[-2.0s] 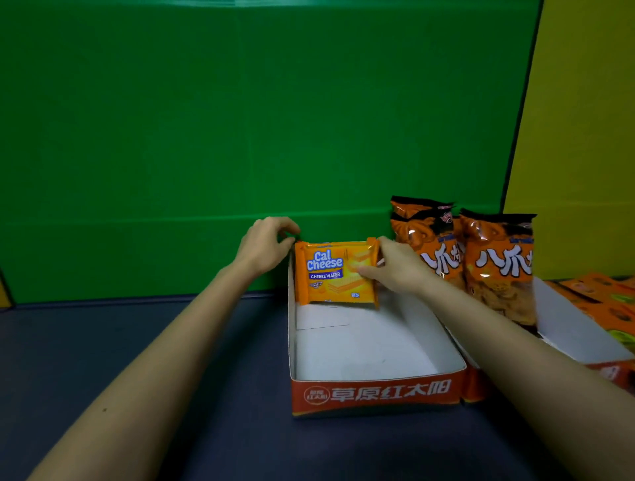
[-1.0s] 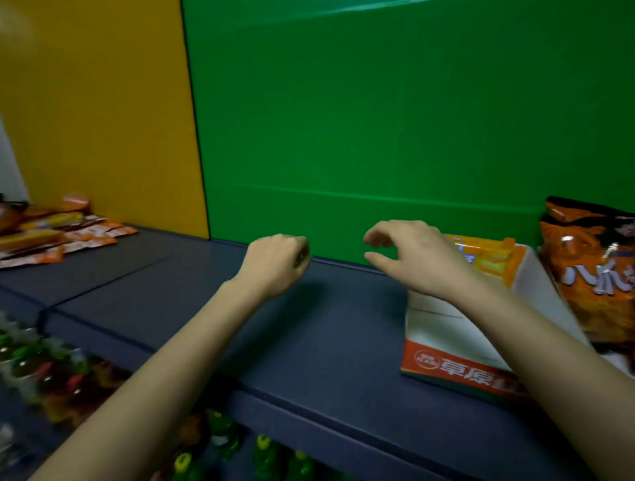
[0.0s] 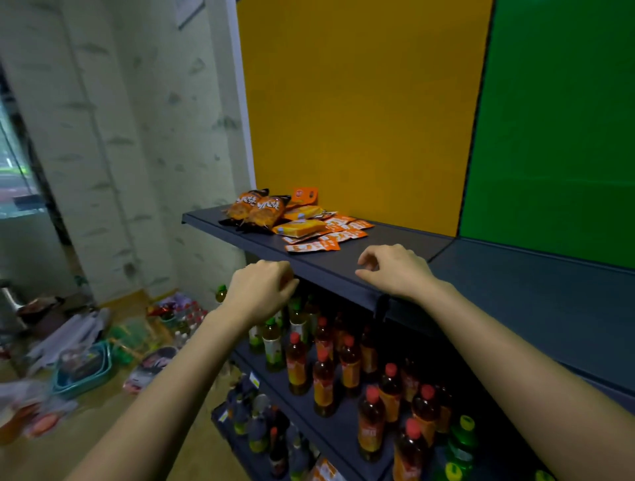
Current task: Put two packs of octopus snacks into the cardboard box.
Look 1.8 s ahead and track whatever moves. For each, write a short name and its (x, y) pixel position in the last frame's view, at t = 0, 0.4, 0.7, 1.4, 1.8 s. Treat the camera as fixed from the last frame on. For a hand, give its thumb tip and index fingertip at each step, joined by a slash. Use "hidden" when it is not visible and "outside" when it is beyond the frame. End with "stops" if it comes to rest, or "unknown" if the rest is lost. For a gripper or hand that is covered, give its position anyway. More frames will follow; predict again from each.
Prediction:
left hand: (299, 272)/(290, 269) (270, 243)/(263, 244) (258, 219)/(254, 222) (246, 203)/(238, 203) (241, 208)/(246, 209)
right hand: (353, 266)/(357, 261) (309, 232)/(318, 236) (303, 214)/(321, 222) (287, 207)/(314, 211) (250, 208)/(282, 206)

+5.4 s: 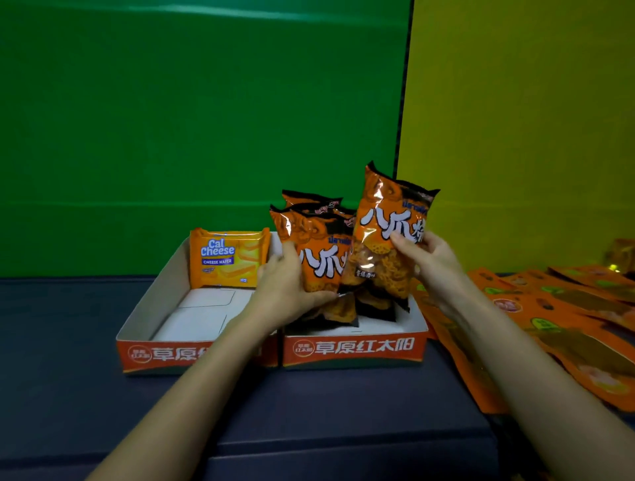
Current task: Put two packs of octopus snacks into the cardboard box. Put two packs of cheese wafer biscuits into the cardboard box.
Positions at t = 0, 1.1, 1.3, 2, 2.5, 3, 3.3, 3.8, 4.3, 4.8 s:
orange and black octopus snack bag: (389, 236) (375, 268) stops
left hand: (338, 291)/(305, 244) (202, 273)/(192, 263) (60, 298)/(53, 292) outside unknown
right hand: (388, 237)/(400, 224) (271, 279)/(270, 252) (125, 318)/(133, 285) outside outside outside outside outside outside outside

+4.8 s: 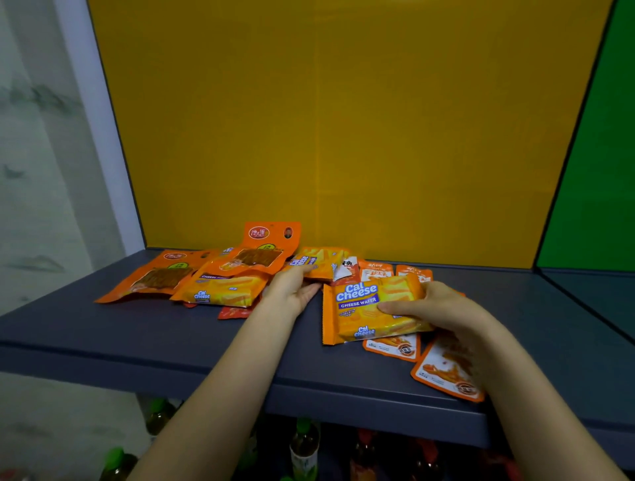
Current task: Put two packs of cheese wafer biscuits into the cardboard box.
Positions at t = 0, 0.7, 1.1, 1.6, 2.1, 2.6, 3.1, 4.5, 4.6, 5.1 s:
yellow Cal Cheese wafer pack: (317, 264) (328, 255) (345, 247) (504, 275) outside outside outside outside outside hidden
yellow Cal Cheese wafer pack: (377, 307) (452, 271) (484, 278) outside outside hidden outside outside outside outside
left hand: (316, 269)/(311, 267) (323, 253)/(315, 254) (343, 248)/(339, 245) (496, 270)/(489, 258) outside outside outside outside outside outside
right hand: (375, 304)/(391, 299) (462, 263)/(468, 267) (495, 270)/(501, 271) outside unknown

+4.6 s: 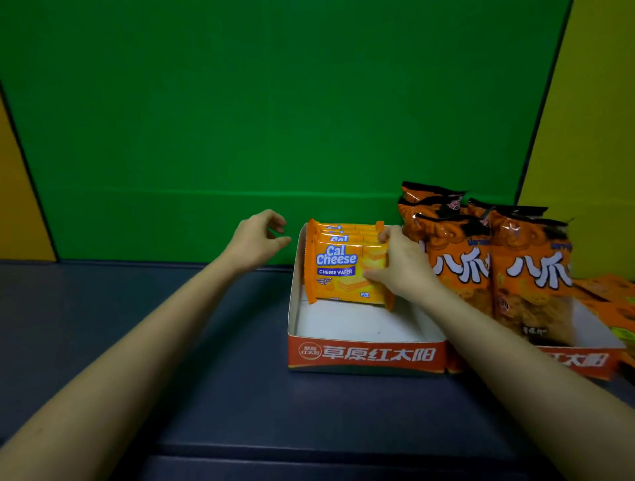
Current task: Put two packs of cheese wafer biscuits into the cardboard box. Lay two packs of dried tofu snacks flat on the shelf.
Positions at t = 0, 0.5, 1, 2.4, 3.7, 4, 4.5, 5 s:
yellow Cal Cheese wafer pack: (349, 271) (347, 268) (355, 258) stops
left hand: (286, 235)/(283, 222) (241, 257)/(237, 249) outside outside outside outside outside outside
right hand: (363, 269)/(378, 236) (324, 244)/(329, 224) (71, 311)/(83, 294) outside outside outside outside outside

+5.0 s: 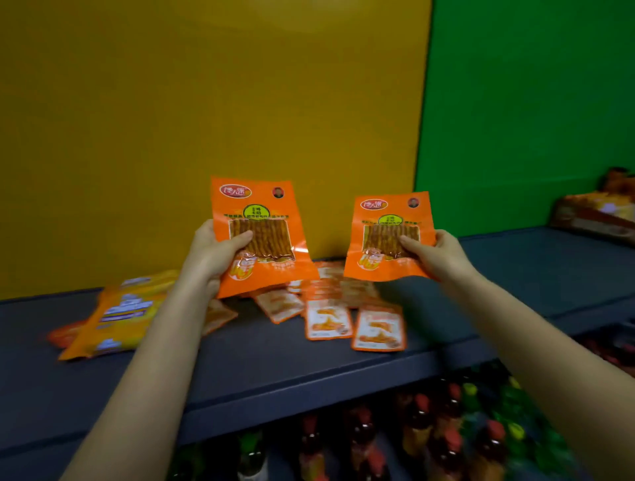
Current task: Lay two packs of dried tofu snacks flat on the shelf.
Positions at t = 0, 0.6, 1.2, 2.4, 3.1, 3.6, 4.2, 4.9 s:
orange dried tofu snack pouch: (260, 238) (572, 267) outside outside outside outside outside outside
orange dried tofu snack pouch: (390, 237) outside outside outside outside outside outside hidden
left hand: (253, 234)/(245, 220) (571, 259)/(552, 247) outside outside outside outside outside outside
right hand: (393, 238)/(405, 237) outside outside outside outside outside outside outside

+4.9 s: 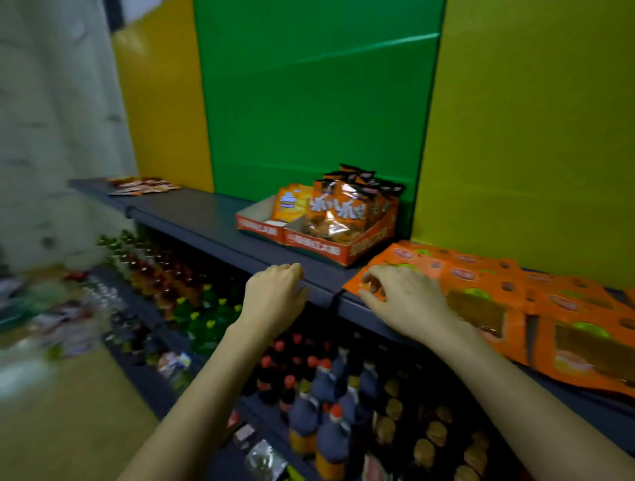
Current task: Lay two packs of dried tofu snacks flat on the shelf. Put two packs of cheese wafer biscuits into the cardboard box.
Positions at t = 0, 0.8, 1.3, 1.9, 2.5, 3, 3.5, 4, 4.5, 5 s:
yellow Cal Cheese wafer pack: hidden (119, 180) (119, 180) (119, 180) (119, 180) (121, 180) (132, 189) (137, 193) (132, 186) (130, 175)
left hand: (307, 278)/(298, 272) (76, 248)/(67, 248) (64, 212)/(58, 214) (42, 198)/(39, 200) (60, 180)/(59, 183) (98, 172)/(99, 176) (102, 174)/(123, 179) (113, 178)/(127, 173) (109, 175)/(119, 174) (110, 166)/(116, 166)
right hand: (355, 281)/(358, 271) (107, 236)/(116, 225) (91, 204)/(97, 199) (76, 190)/(82, 187) (93, 174)/(98, 173) (122, 171)/(129, 170) (132, 171)/(140, 172) (130, 172)/(140, 179) (129, 173)/(140, 179) (128, 172)/(145, 176)

